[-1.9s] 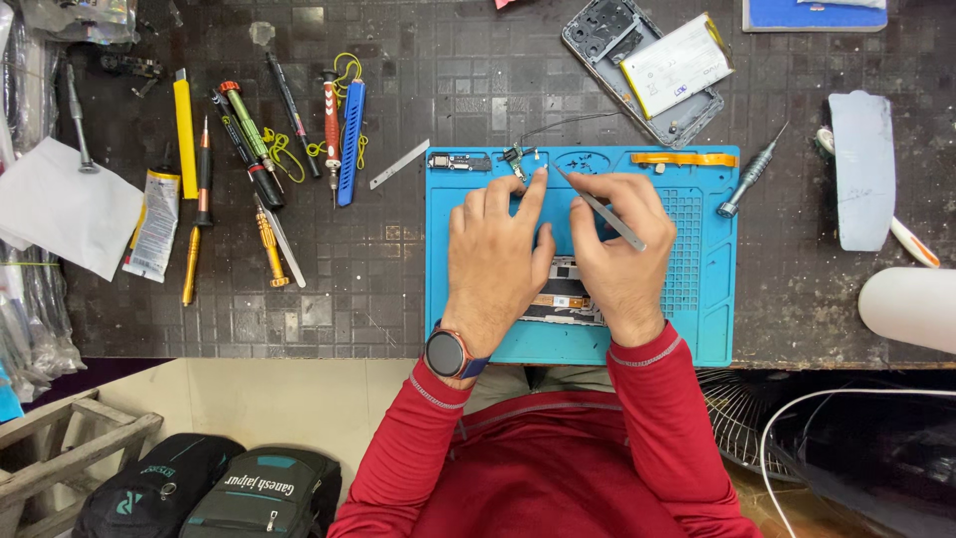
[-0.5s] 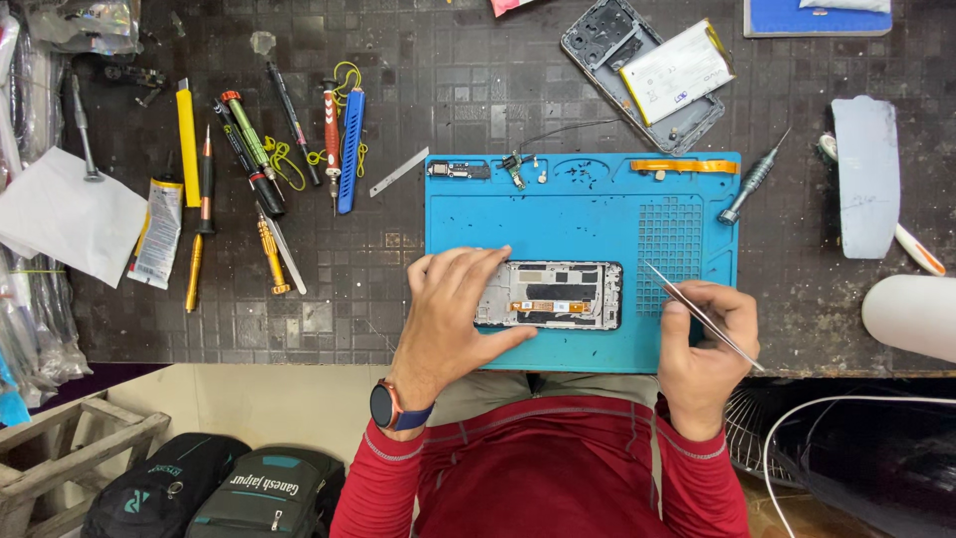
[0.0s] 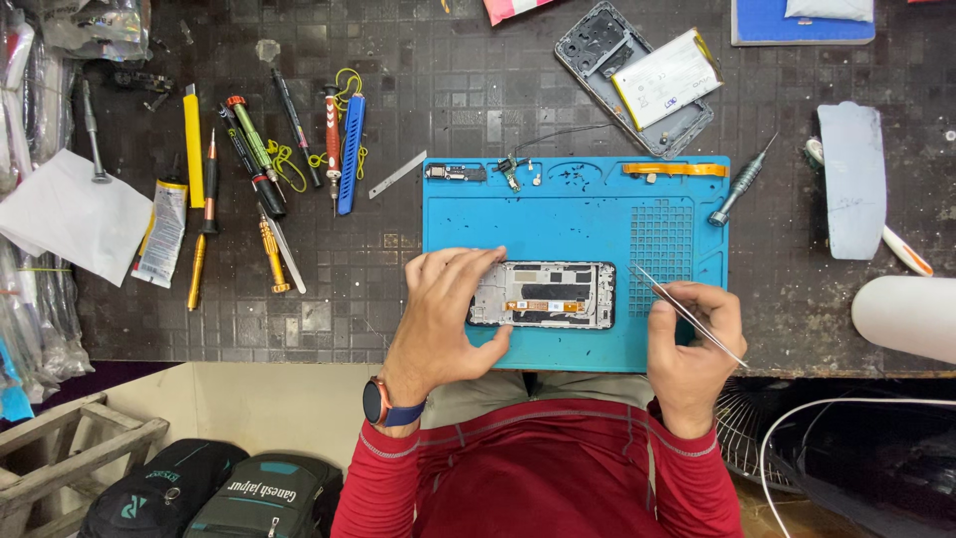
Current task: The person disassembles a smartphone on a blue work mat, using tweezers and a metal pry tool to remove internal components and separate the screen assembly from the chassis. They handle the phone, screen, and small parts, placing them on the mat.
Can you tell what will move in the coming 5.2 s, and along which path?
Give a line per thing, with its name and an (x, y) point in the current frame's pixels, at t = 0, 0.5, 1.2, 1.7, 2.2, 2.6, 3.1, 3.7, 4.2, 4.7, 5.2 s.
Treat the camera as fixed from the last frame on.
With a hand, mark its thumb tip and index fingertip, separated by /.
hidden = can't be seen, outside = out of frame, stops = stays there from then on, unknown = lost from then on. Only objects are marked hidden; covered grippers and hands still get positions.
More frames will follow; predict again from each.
smartphone screen and frame assembly: (541, 294) (541, 300) (550, 285) (553, 274) (549, 276) (557, 283) (561, 293) (512, 292) (524, 280) (530, 281) (534, 285)
metal tweezers: (692, 317) (697, 317) (698, 317) (693, 316) (694, 320) (693, 325) (690, 326) (687, 326) (688, 324) (747, 367) (618, 213)
left hand: (507, 329)/(498, 250) (514, 341)/(486, 267) (531, 329)/(460, 237) (516, 301)/(474, 245) (512, 308)/(484, 275) (516, 322)/(489, 290) (504, 321)/(494, 297) (492, 255)/(491, 251) (525, 242)/(518, 219) (537, 248)/(526, 223) (542, 253)/(534, 225)
right hand: (664, 300)/(679, 290) (667, 300)/(685, 291) (669, 299)/(689, 291) (666, 300)/(687, 292) (667, 301)/(686, 294) (666, 306)/(684, 298) (662, 306)/(681, 299) (662, 306)/(680, 299) (661, 306)/(679, 297) (758, 371)/(722, 345) (585, 214)/(583, 201)

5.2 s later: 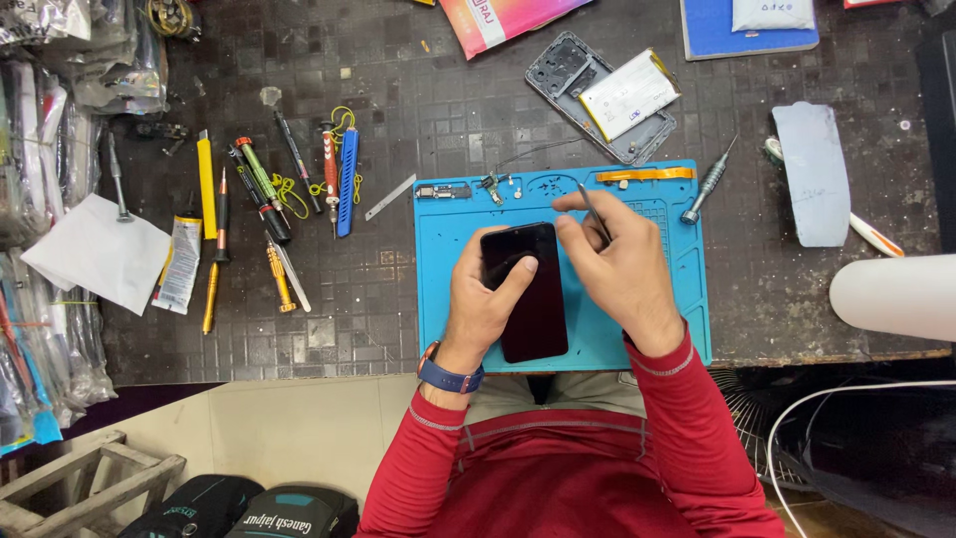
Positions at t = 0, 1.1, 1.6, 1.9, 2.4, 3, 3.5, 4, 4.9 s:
smartphone screen and frame assembly: (527, 293) (528, 293) (531, 296) (532, 296) (534, 299) (536, 298) (536, 299) (539, 300) (495, 307)
metal tweezers: (596, 218) (639, 230) (608, 218) (588, 209) (559, 203) (571, 192) (581, 190) (552, 218) (577, 199)
left hand: (531, 262)/(522, 237) (531, 263)/(524, 240) (538, 270)/(535, 246) (539, 272)/(535, 250) (542, 275)/(536, 254) (545, 276)/(540, 254) (546, 275)/(541, 250) (549, 277)/(544, 258) (468, 236)/(496, 255)
right hand: (565, 221)/(563, 210) (621, 223)/(617, 241) (580, 224)/(576, 221) (562, 222)/(566, 234) (543, 220)/(548, 239) (565, 195)/(570, 225) (569, 233)/(570, 237) (560, 224)/(545, 230) (556, 217)/(553, 219)

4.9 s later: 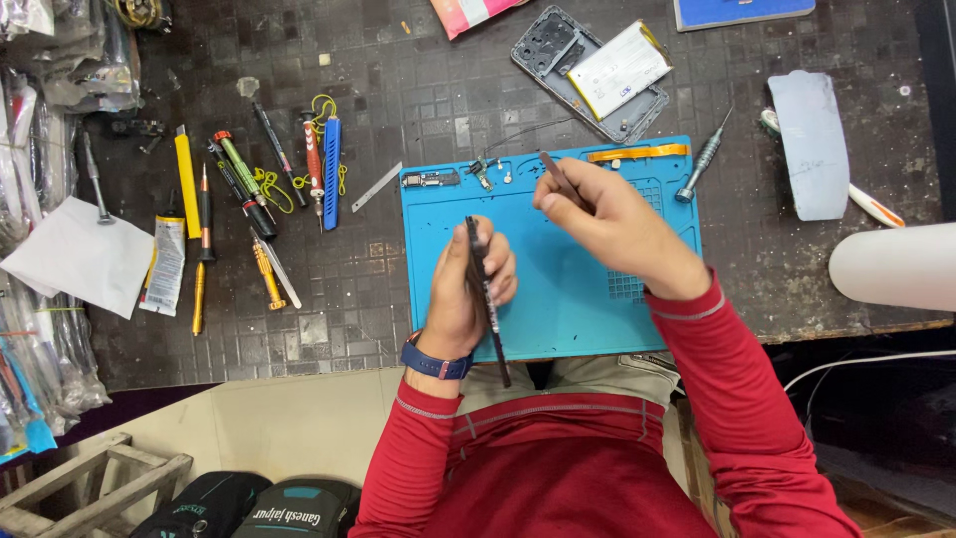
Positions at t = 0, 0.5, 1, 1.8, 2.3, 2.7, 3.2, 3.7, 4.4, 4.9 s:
smartphone screen and frame assembly: (487, 299) (472, 316) (473, 320) (476, 314) (469, 301) (493, 293) (525, 277) (536, 262) stops
metal tweezers: (566, 185) (499, 237) (495, 236) (521, 212) (705, 164) (749, 139) (716, 154) stops
left hand: (456, 228)/(486, 245) (468, 241)/(513, 266) (475, 242)/(515, 263) (483, 235)/(497, 272) (452, 227)/(475, 253) (457, 228)/(486, 241) (507, 241)/(518, 216) (519, 254)/(503, 213) (528, 265)/(522, 235) (534, 269)/(525, 240)
right hand: (546, 205)/(542, 207) (478, 255)/(461, 227) (482, 261)/(477, 242) (520, 226)/(517, 240) (684, 182)/(681, 165) (735, 161)/(781, 132) (637, 221)/(652, 193) (405, 241)/(403, 214) (380, 179)/(367, 164) (367, 164)/(366, 159)

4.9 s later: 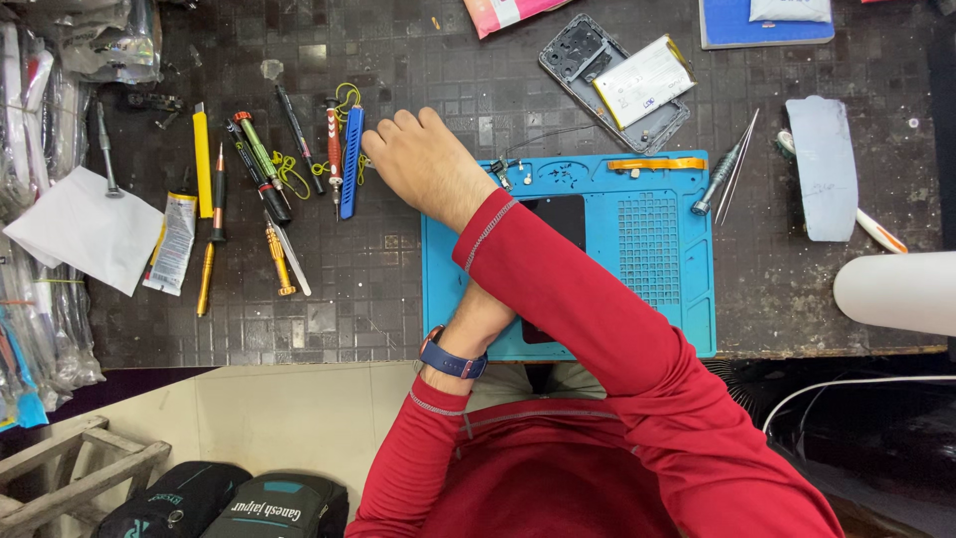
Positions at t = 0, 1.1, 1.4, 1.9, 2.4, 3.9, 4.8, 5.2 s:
smartphone screen and frame assembly: (550, 259) (549, 261) (552, 255) (552, 256) (552, 258) (550, 276) stops
left hand: (547, 272)/(539, 244) (547, 273)/(540, 247) (543, 272)/(536, 244) (542, 271)/(538, 245) (541, 270)/(538, 248) (522, 233)/(541, 208) (523, 238)/(540, 214) (526, 240)/(541, 217)
right hand: (390, 157)/(389, 152) (399, 157)/(400, 152) (390, 159)/(402, 160) (392, 153)/(398, 146) (396, 150)/(398, 146) (647, 232)/(634, 232) (633, 250)/(637, 242) (612, 253)/(620, 234)

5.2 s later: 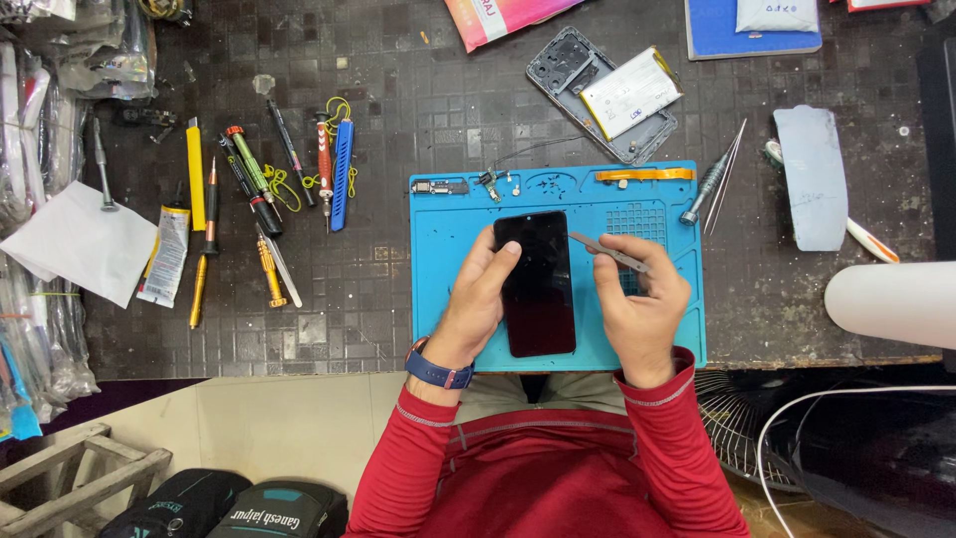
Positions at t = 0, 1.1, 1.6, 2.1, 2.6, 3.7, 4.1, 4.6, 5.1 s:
smartphone screen and frame assembly: (536, 284) (538, 287) (536, 288) (538, 288) (538, 295) (536, 309) (529, 309) (537, 301) (547, 302)
flat metal pry blade: (609, 253) (610, 253) (607, 250) (613, 252) (609, 264) (605, 282) (595, 288) (599, 299) (612, 314)
left hand: (514, 246)/(529, 222) (518, 245)/(533, 225) (516, 245)/(532, 228) (520, 246)/(534, 227) (526, 257)/(537, 241) (537, 267)/(543, 260) (555, 308)/(540, 262) (583, 323)/(513, 237) (594, 310)/(551, 286)
right hand: (599, 258)/(607, 239) (615, 255)/(608, 243) (611, 256)/(607, 242) (614, 257)/(625, 249) (612, 264)/(619, 263) (587, 279)/(591, 278) (586, 287)/(587, 283) (584, 302)/(587, 293) (592, 317)/(602, 311)

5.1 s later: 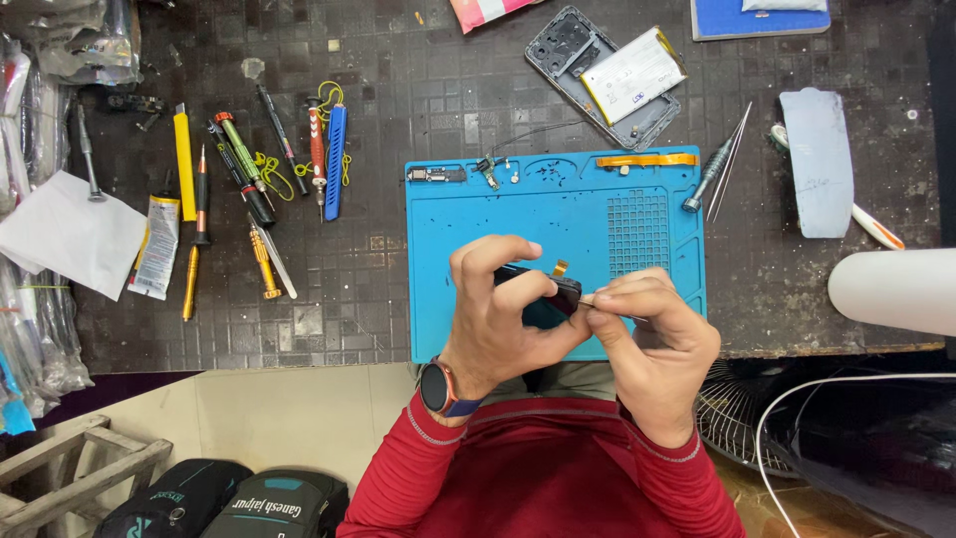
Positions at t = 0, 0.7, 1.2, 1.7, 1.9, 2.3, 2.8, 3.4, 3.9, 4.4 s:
smartphone screen and frame assembly: (544, 296) (561, 301) (560, 302) (573, 299) stops
flat metal pry blade: (609, 308) (621, 312) (602, 312) (626, 309) (633, 302) (633, 300) (630, 302) (619, 314) stops
left hand: (591, 304)/(548, 280) (591, 294)/(562, 284) (598, 293)/(564, 279) (600, 294)/(580, 278) (602, 292)/(581, 279) (602, 297)/(583, 279) (603, 296)/(583, 284) (608, 305)/(586, 282) stops
right hand: (589, 311)/(600, 305) (634, 314)/(650, 314) (622, 318)/(647, 331) (640, 300)/(659, 315) (650, 297)/(664, 304) (649, 292)/(662, 303) (648, 301)/(662, 307) (647, 316)/(663, 332) (647, 324)/(656, 345) (648, 316)/(656, 340)

